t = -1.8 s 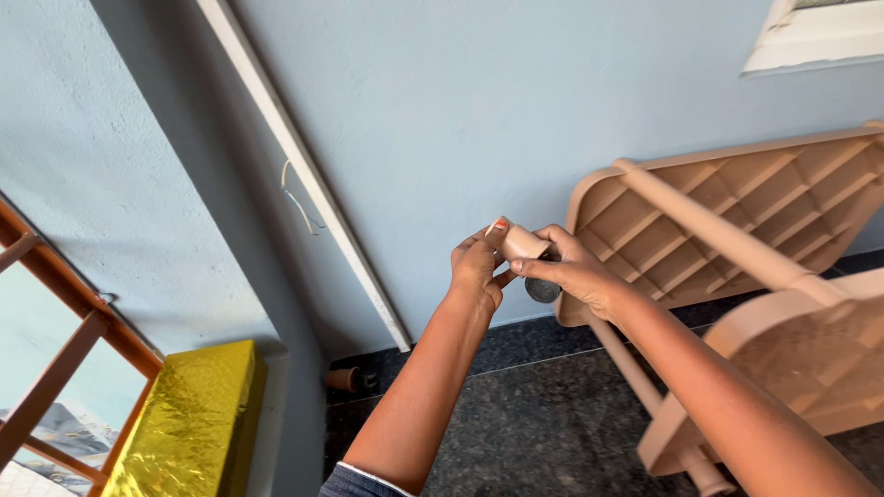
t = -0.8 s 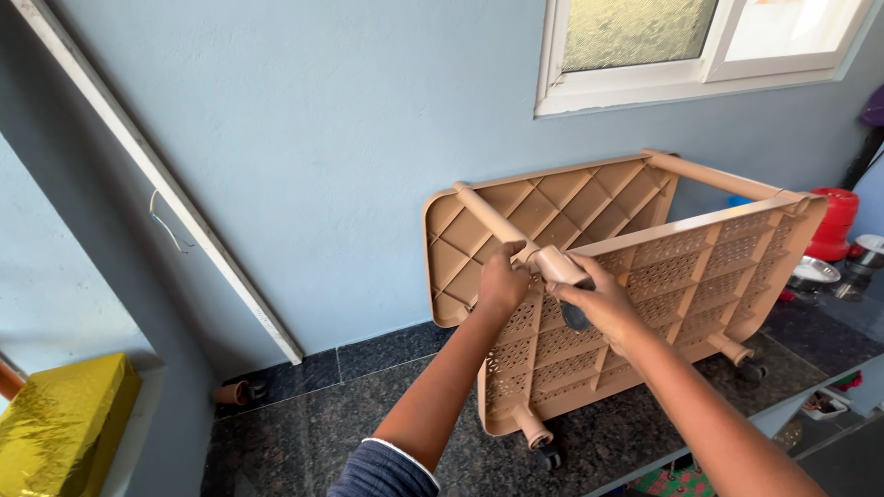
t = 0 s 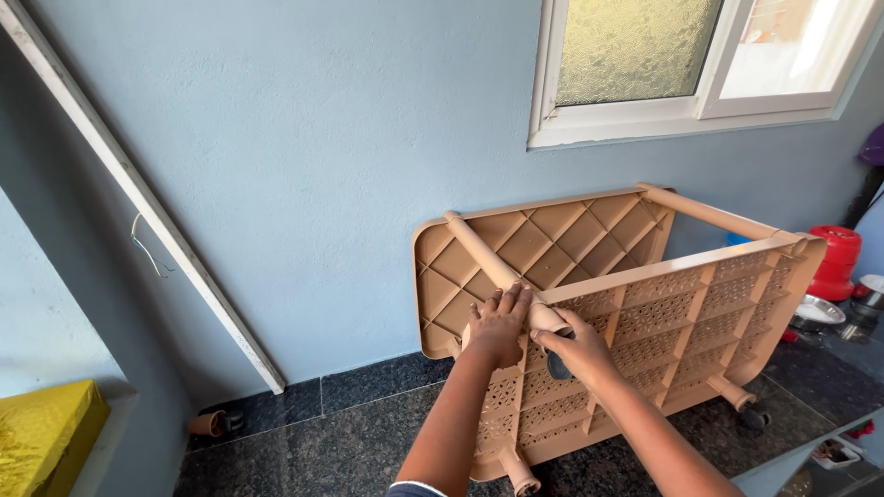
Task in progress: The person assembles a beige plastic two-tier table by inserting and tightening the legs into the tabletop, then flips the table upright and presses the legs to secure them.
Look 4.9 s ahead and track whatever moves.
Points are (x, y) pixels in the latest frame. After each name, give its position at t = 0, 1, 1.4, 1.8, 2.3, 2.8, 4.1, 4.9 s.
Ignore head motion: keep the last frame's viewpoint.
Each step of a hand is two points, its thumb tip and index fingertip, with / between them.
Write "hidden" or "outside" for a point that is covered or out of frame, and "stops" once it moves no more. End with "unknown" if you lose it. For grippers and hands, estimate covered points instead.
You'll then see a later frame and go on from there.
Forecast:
left hand: (516, 342)/(528, 285) (516, 353)/(521, 284) (519, 355)/(523, 287) (523, 358)/(524, 288) (519, 318)/(525, 281) (513, 315)/(512, 273) (510, 322)/(527, 271) (522, 327)/(536, 286)

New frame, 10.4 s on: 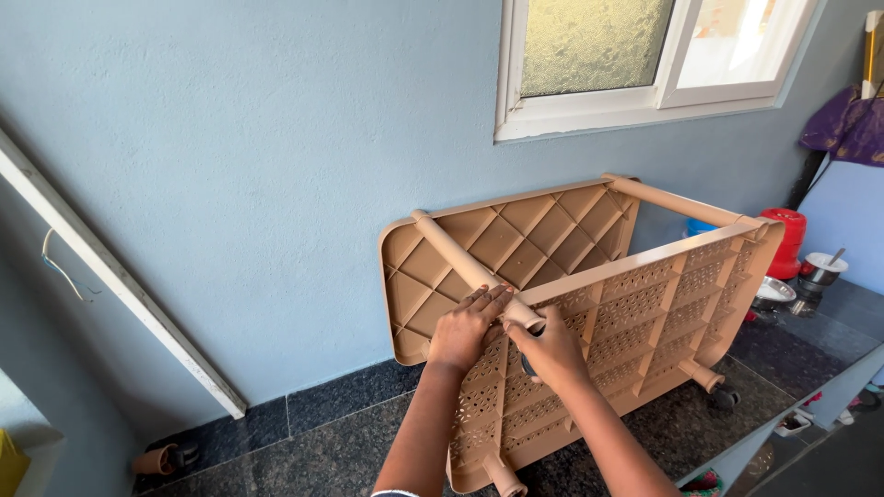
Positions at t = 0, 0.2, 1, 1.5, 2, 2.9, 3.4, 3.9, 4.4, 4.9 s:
short beige leg with black caster wheel: (526, 320) (525, 321) (527, 321) (520, 321) (527, 326) (565, 344) (565, 344) hidden hidden hidden
left hand: (507, 330)/(511, 289) (505, 332)/(511, 290) (507, 332)/(511, 290) (506, 329)/(512, 286) (508, 333)/(520, 291) (452, 307)/(423, 265) (355, 301)/(325, 266) (259, 313)/(234, 282) (204, 357)/(178, 330) (180, 398)/(153, 383)
right hand: (507, 326)/(532, 323) (510, 333)/(533, 326) (509, 332)/(532, 318) (511, 337)/(537, 313) (516, 347)/(542, 311) (469, 310)/(484, 271) (367, 295)/(384, 259) (272, 312)/(291, 278) (210, 346)/(228, 313) (171, 396)/(183, 369)

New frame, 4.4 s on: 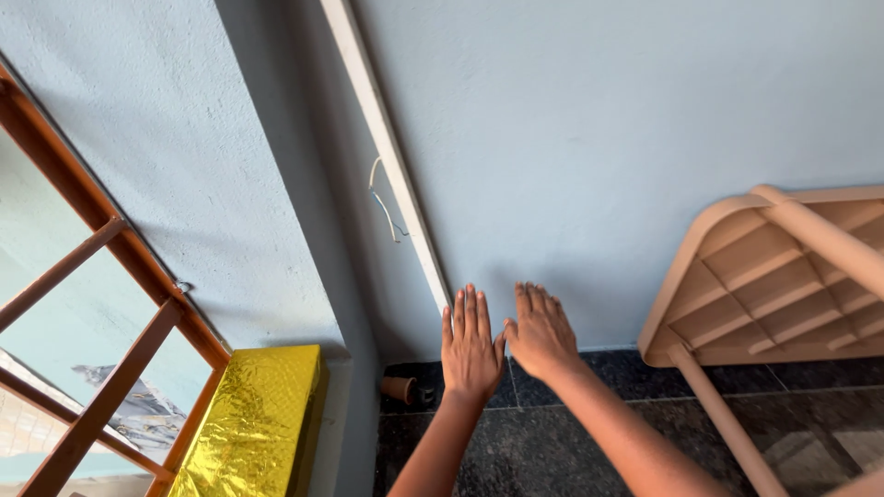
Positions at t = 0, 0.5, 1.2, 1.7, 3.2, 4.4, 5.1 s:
short beige leg with black caster wheel: (405, 391) (405, 391) (405, 391) (388, 385) (470, 344) outside outside
left hand: (503, 331)/(478, 293) (449, 354)/(424, 329) (390, 386)/(378, 366) (385, 389)/(376, 380) (457, 325)/(463, 336) outside outside
right hand: (507, 318)/(523, 283) (446, 352)/(453, 324) (401, 376)/(399, 360) (399, 385)/(395, 369) (472, 370)/(480, 318) outside outside

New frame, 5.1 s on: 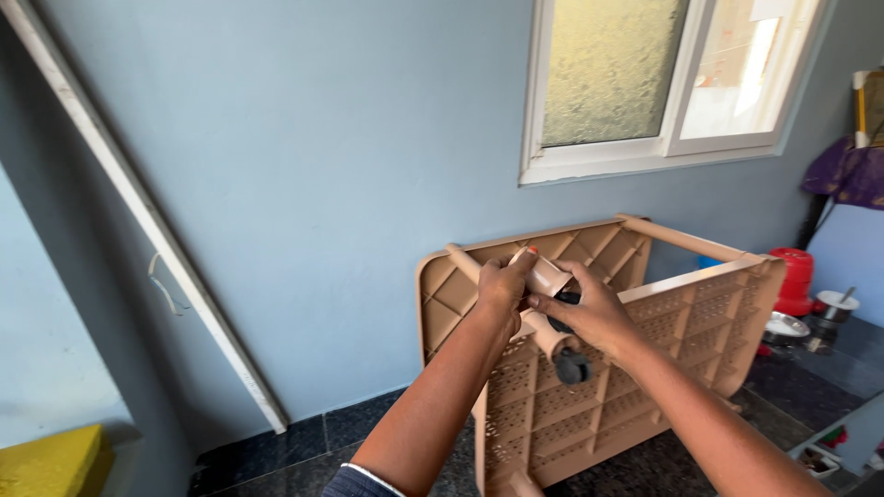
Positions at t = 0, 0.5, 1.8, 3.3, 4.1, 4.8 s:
short beige leg with black caster wheel: (550, 282) (594, 294) (703, 249) (757, 262) (746, 262) (740, 264)
left hand: (529, 252)/(518, 262) (573, 258)/(574, 270) (690, 220)/(691, 232) (724, 261)/(727, 241) (712, 270)/(730, 249) (712, 270)/(728, 255)
right hand: (528, 300)/(551, 270) (583, 295)/(598, 289) (697, 243)/(703, 237) (756, 263)/(752, 263) (746, 264)/(741, 262) (739, 269)/(738, 265)

